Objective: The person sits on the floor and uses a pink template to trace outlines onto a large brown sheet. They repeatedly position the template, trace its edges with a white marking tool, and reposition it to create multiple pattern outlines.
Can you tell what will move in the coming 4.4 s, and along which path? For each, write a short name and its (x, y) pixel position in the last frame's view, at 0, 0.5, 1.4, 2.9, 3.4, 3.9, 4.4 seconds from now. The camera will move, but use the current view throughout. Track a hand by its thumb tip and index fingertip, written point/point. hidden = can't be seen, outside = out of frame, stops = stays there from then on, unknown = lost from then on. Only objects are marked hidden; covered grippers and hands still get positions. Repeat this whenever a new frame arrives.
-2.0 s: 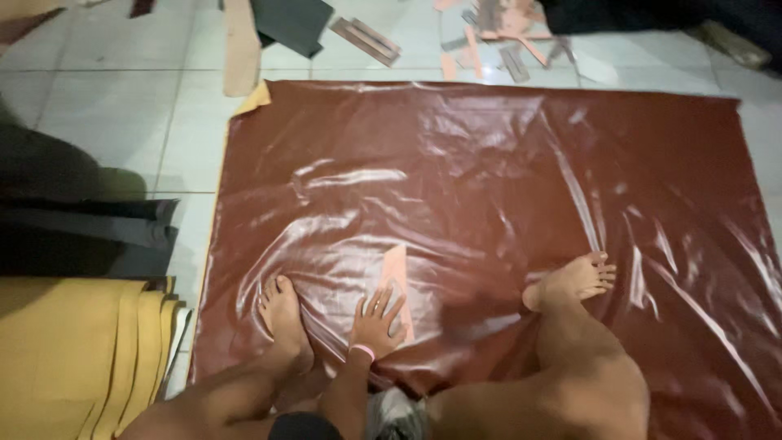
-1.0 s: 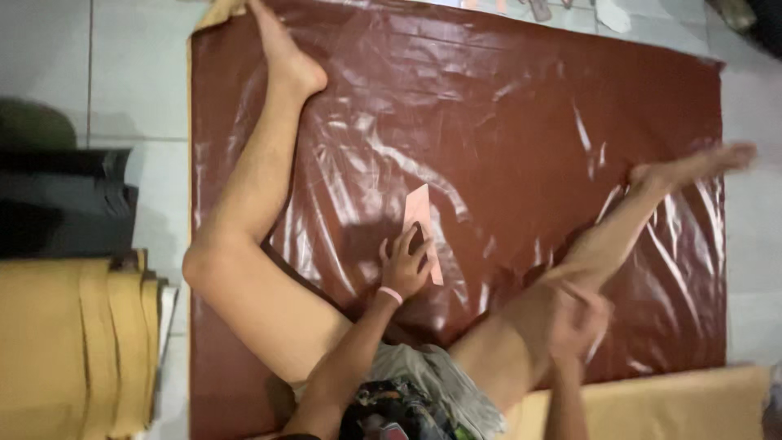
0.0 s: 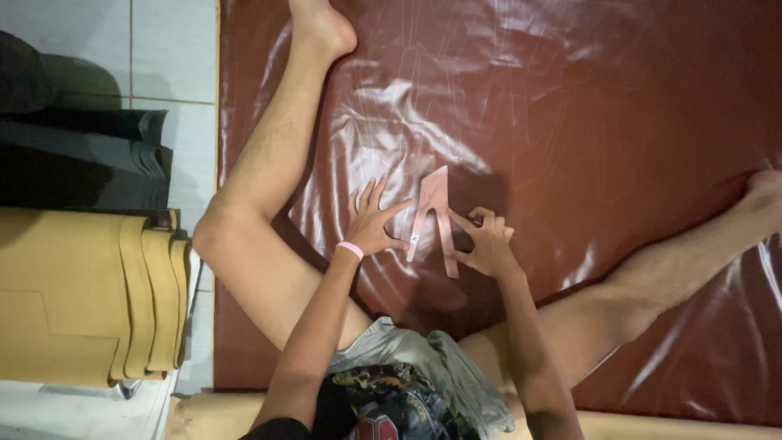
left hand: (407, 253)/(413, 202) (406, 256)/(417, 207) (406, 255)/(418, 204) (409, 252)/(418, 200) (407, 253)/(418, 199) (423, 232)/(435, 203) (410, 250)/(449, 208)
right hand: (450, 257)/(451, 216) (448, 256)/(449, 213) (446, 251)/(450, 210) (446, 243)/(449, 204) (447, 243)/(449, 204) (453, 245)/(470, 194) (427, 242)/(415, 230)

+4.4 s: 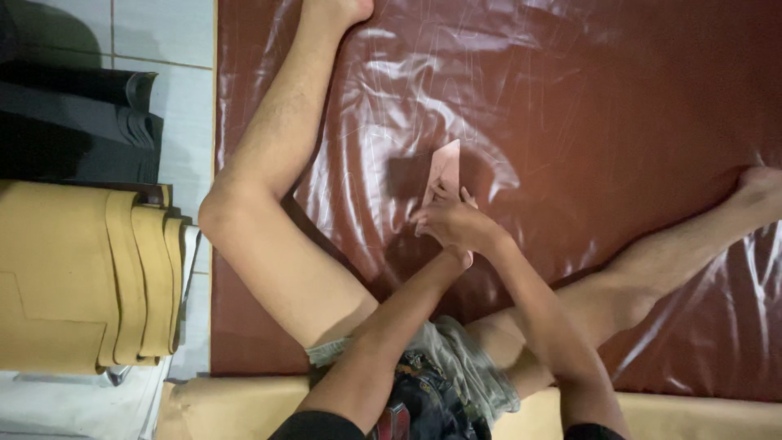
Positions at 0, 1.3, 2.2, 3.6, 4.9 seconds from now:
pink V-shaped template: (445, 176) (441, 175) (442, 178) (442, 177) (433, 162)
thin white marking tool: hidden (471, 140) (428, 257) (466, 263) (471, 230)
left hand: (414, 233)/(455, 193) (448, 211)/(457, 200) (414, 220)/(443, 217) (424, 228)/(447, 225) (419, 203)/(447, 187)
right hand: (432, 226)/(421, 213) (479, 137)/(474, 134) (443, 264)/(430, 250) (469, 272)/(466, 264) (484, 239)/(472, 229)

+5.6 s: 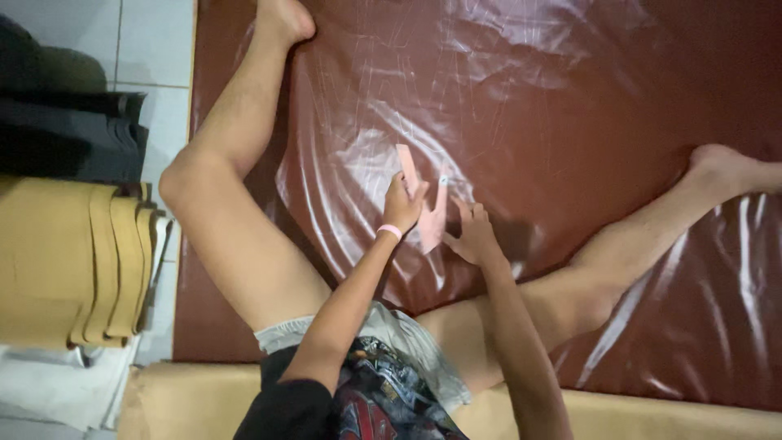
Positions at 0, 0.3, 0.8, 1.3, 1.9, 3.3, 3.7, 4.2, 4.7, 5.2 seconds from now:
pink V-shaped template: (430, 218) (429, 210) (429, 214) (429, 217) (429, 216) (430, 218) (430, 218) (432, 217) (432, 218) (426, 196)
thin white marking tool: hidden hidden hidden hidden hidden hidden hidden (493, 182) (421, 242) (410, 142)
left hand: (429, 181)/(410, 168) (412, 213)/(394, 173) (412, 225)/(405, 172) (415, 232)/(410, 177) (418, 237)/(409, 178) (419, 240)/(413, 181) (419, 239)/(415, 180) (433, 237)/(436, 217) (440, 245)/(446, 225) (438, 219)/(439, 196)
right hand: (443, 238)/(455, 200) (437, 240)/(448, 189) (432, 241)/(446, 199) (434, 249)/(450, 205) (433, 248)/(449, 204) (435, 252)/(450, 206) (434, 252)/(450, 206) (470, 193)/(479, 179) (422, 242)/(422, 242) (428, 146)/(411, 142)

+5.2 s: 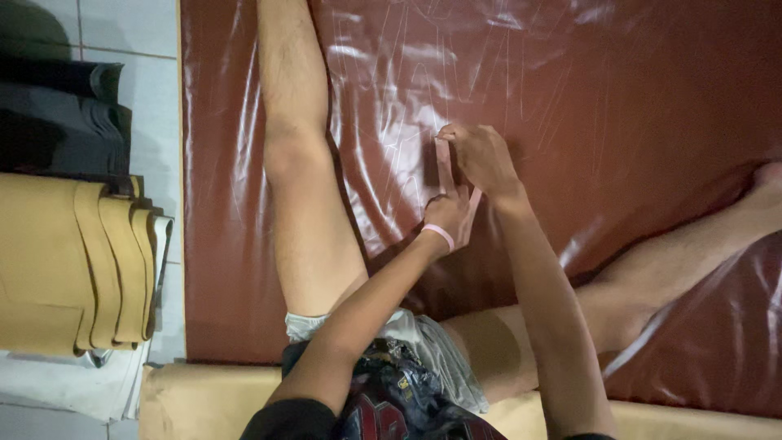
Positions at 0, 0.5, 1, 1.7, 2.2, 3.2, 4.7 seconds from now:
pink V-shaped template: (451, 189) (461, 222) (459, 220) (461, 216) (459, 220) (457, 213) (499, 197)
thin white marking tool: (442, 134) (465, 144) (489, 186) (498, 161) (458, 271) (490, 186) hidden
left hand: (463, 217)/(465, 190) (462, 220)/(453, 189) (442, 223)/(462, 181) (446, 209)/(482, 168) (441, 235)/(481, 170) (437, 234)/(476, 169) (507, 200)/(499, 181)
right hand: (463, 141)/(443, 134) (477, 154)/(459, 141) (500, 194)/(490, 184) (508, 171)/(501, 162) (477, 278)/(462, 264) (501, 194)/(492, 186) (514, 237)/(532, 199)

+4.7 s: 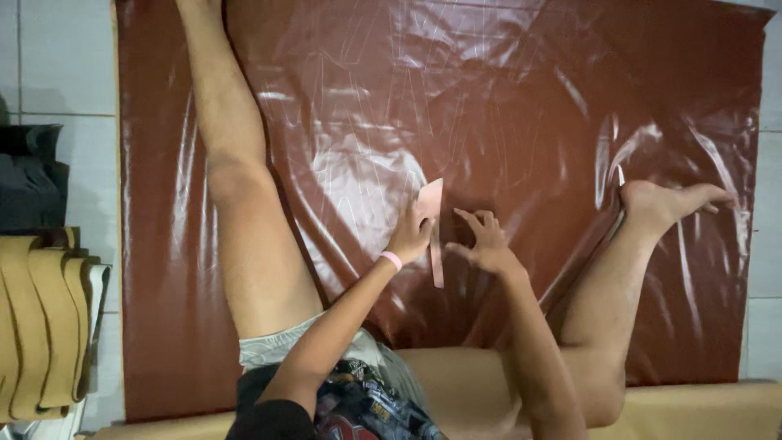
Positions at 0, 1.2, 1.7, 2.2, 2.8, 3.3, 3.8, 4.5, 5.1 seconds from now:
left hand: (437, 214)/(428, 199) (410, 272)/(421, 212) unknown
right hand: (451, 248)/(461, 211) (444, 260)/(448, 217) (443, 258)/(449, 215) (443, 259)/(448, 216) (444, 260)/(449, 218) (452, 247)/(460, 208) (433, 270)/(424, 261) (445, 189)/(433, 182) (465, 205)/(454, 192)

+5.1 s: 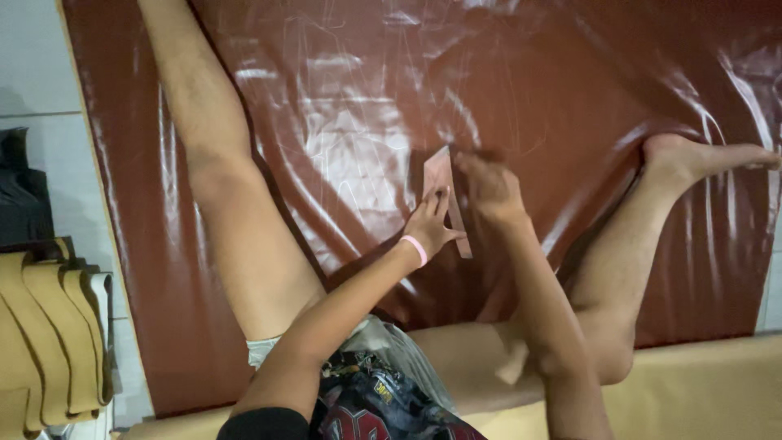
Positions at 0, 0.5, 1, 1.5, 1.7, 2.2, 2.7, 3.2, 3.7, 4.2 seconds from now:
pink V-shaped template: (439, 182) (440, 181) (440, 180) (438, 177) (439, 179) (438, 180) (435, 178) (437, 178) (436, 176) (355, 156)
thin white marking tool: hidden (450, 262) (432, 259) (447, 259) (453, 259) (468, 259) (475, 258) (439, 224) (435, 226) hidden
left hand: (456, 236)/(459, 209) (429, 232)/(454, 210) (419, 230)/(444, 184) (419, 236)/(443, 181) (420, 230)/(452, 197) (434, 231)/(457, 226) (432, 228)/(455, 224) (417, 238)/(445, 182) (416, 232)/(458, 196) (374, 183)/(341, 167)
right hand: (474, 177)/(460, 163) (471, 271)/(453, 257) (447, 263)/(432, 253) (454, 209)/(442, 199) (472, 221)/(459, 206) (481, 270)/(470, 260) (490, 267)/(478, 256) (452, 232)/(441, 228) (448, 231)/(436, 223) (663, 337)/(658, 323)

